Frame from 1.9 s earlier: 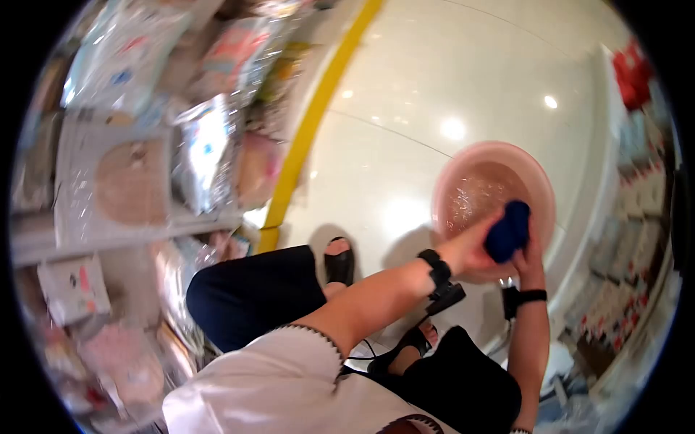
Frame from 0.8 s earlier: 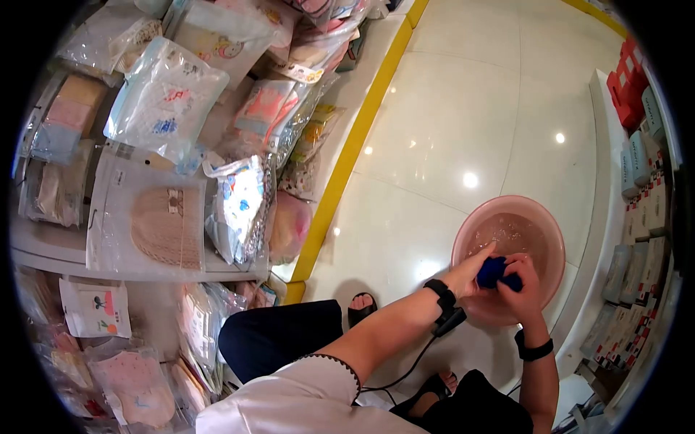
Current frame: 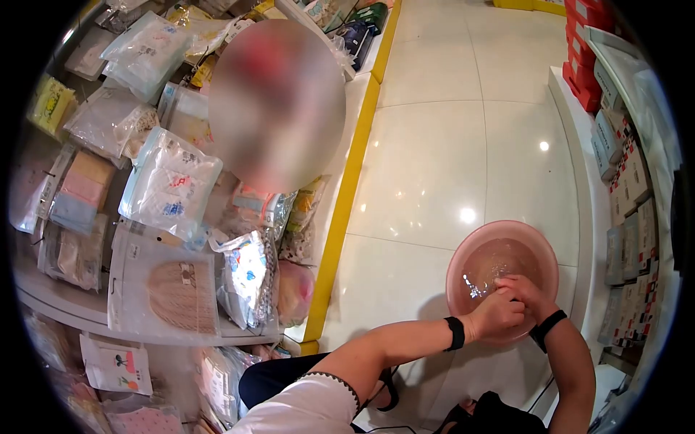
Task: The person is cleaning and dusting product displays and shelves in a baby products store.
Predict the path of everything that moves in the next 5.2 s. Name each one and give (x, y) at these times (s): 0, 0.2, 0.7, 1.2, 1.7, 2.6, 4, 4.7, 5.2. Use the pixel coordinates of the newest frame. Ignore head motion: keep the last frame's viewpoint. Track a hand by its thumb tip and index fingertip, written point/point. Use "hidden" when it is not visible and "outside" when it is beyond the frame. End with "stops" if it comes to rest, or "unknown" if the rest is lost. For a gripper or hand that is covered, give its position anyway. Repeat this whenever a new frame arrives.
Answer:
blue cleaning cloth: (515, 301) (506, 298) (508, 292) (510, 286) (511, 280) (496, 402) hidden hidden hidden
left hand: (518, 320)/(514, 320) (518, 335)/(517, 331) (502, 338)/(503, 335) (510, 338)/(515, 338) (496, 263)/(501, 266) (503, 354)/(507, 335) unknown
right hand: (499, 280)/(497, 288) (493, 291)/(497, 298) (483, 302)/(488, 301) (488, 301)/(493, 299) (530, 267)/(524, 267) (491, 397)/(494, 390) unknown

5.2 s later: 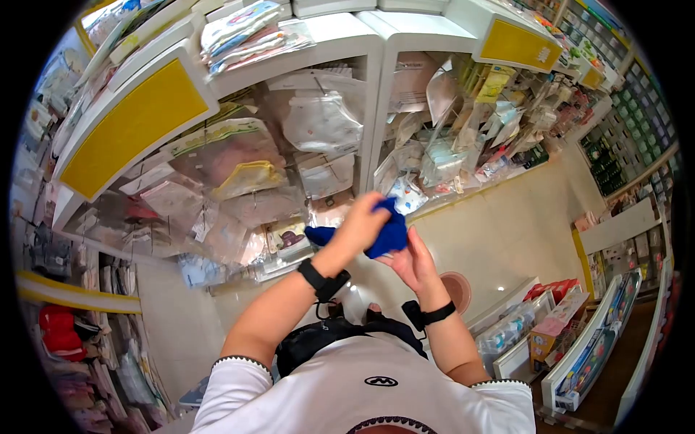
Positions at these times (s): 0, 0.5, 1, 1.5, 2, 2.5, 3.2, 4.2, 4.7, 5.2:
blue cleaning cloth: (384, 231) (386, 248) (349, 240) (377, 264) (383, 310) (191, 305) (78, 147) (50, 183) (56, 173) (72, 175)
left hand: (386, 214)/(384, 203) (360, 271)/(362, 246) (317, 235)/(322, 223) (372, 288)/(361, 254) (371, 329)/(359, 282) (166, 289)/(171, 252) (59, 222)/(60, 214) (61, 199)/(59, 194) (56, 210)/(57, 204) (57, 215)/(55, 208)
right hand: (413, 226)/(393, 223) (394, 235)/(388, 221) (390, 244)/(384, 228) (368, 274)/(363, 259) (399, 315)/(380, 295) (202, 309)/(198, 232) (65, 144)/(78, 102) (48, 172)/(42, 170) (54, 170)/(51, 164) (75, 189)/(73, 174)

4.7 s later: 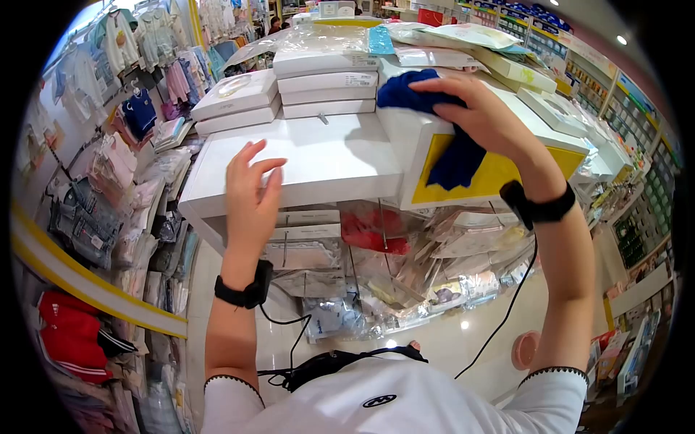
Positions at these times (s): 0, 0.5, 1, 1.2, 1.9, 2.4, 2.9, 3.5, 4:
blue cleaning cloth: (437, 117) (368, 137) (288, 280) (296, 188) (270, 214) (413, 261) (455, 289) (430, 284) (320, 141)
small metal screw: (323, 118) (323, 118) (323, 118) (323, 118) (323, 118) (323, 118) (305, 121) (283, 125) (154, 187)
left hand: (278, 172)/(277, 161) (229, 182)/(218, 166) (230, 182)/(220, 163) (230, 186)/(220, 168) (216, 179)/(209, 163) (232, 162)/(221, 153) (332, 133)/(329, 123) (293, 153)/(288, 140) (149, 200)/(151, 186)
right hand: (439, 108)/(416, 87) (364, 165)/(366, 137) (300, 233)/(285, 213) (316, 158)/(306, 127) (287, 207)/(262, 185) (438, 256)/(412, 232) (473, 282)/(453, 269) (449, 276)/(426, 252) (325, 127)/(331, 88)

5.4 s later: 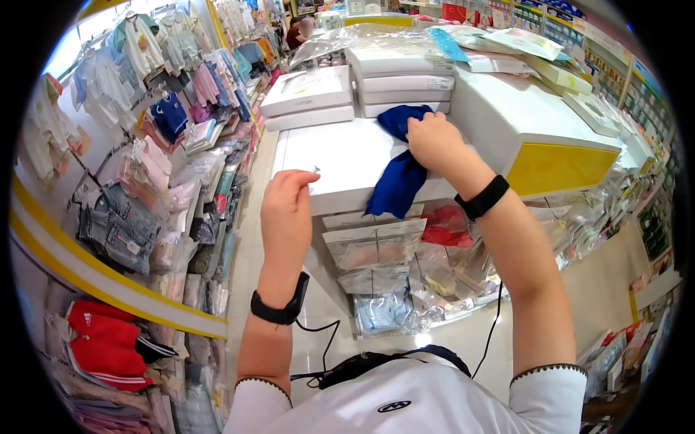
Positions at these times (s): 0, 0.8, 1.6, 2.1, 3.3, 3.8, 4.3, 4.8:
blue cleaning cloth: (403, 152) (493, 205) (591, 188) (612, 228) (609, 304) (624, 300) (617, 270) (626, 231)
small metal screw: (317, 170) (396, 150) (431, 168) hidden hidden hidden hidden hidden
left hand: (304, 187)/(312, 180) (375, 155)/(375, 150) (415, 152)/(410, 145) (453, 154)/(445, 151) (560, 246)/(566, 243) (614, 304)/(614, 302) (597, 256)/(595, 250) (617, 219)/(614, 218)
right hand: (413, 139)/(414, 132) (509, 217)/(502, 184) (598, 199)/(605, 178) (616, 241)/(627, 221) (621, 308)/(619, 300) (638, 296)/(632, 289) (627, 259)/(617, 254) (642, 226)/(633, 218)

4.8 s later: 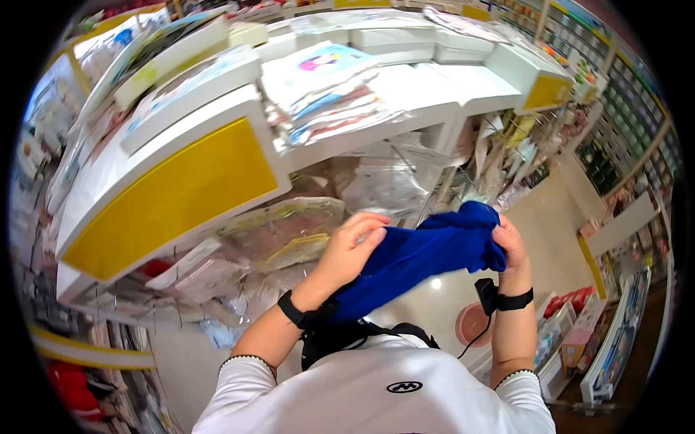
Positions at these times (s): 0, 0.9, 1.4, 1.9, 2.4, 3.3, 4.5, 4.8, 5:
blue cleaning cloth: (426, 252) (486, 63) (400, 60) (484, 64) (492, 68) (499, 118) (501, 276) (475, 310) (467, 337)
left hand: (384, 233)/(386, 228) (440, 136)/(447, 110) (430, 139)/(434, 120) (427, 140)/(434, 125) (428, 138)/(434, 127) (440, 161)/(450, 152) (394, 310)/(393, 302) (440, 318)/(440, 315) (449, 335)/(451, 328)
right hand: (492, 231)/(468, 212) (499, 58)/(494, 47) (413, 77)/(403, 67) (484, 72)/(482, 62) (493, 78)/(489, 70) (511, 119)/(517, 106) (513, 264)/(498, 261) (493, 294)/(472, 292) (491, 323)/(471, 316)

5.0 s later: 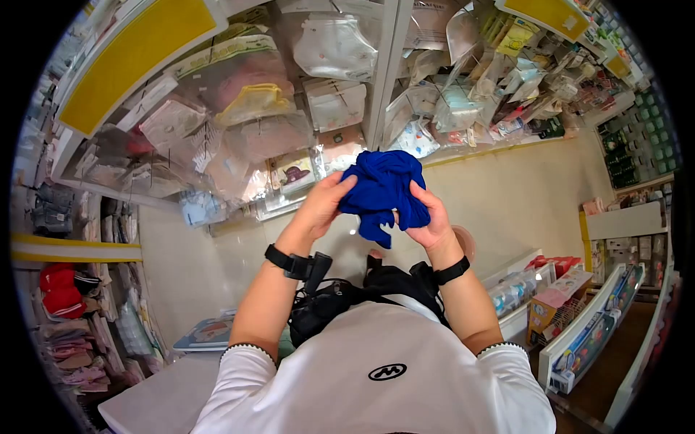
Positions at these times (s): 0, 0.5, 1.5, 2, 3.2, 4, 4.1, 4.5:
blue cleaning cloth: (383, 191) (341, 278) (294, 318) (341, 276) (410, 286) (331, 251) (381, 259) (457, 330)
left hand: (356, 177)/(366, 176) (313, 273)/(320, 272) (267, 311)/(270, 300) (267, 284)/(270, 268) (300, 348)/(301, 336) (308, 349)/(310, 334) (300, 342)/(303, 325) (214, 326)/(218, 322)
right hand: (415, 181)/(393, 169) (365, 272)/(349, 247) (313, 324)/(303, 311) (362, 271)/(357, 257) (427, 278)/(428, 269) (337, 233)/(337, 231) (379, 242)/(383, 247) (439, 335)/(436, 328)

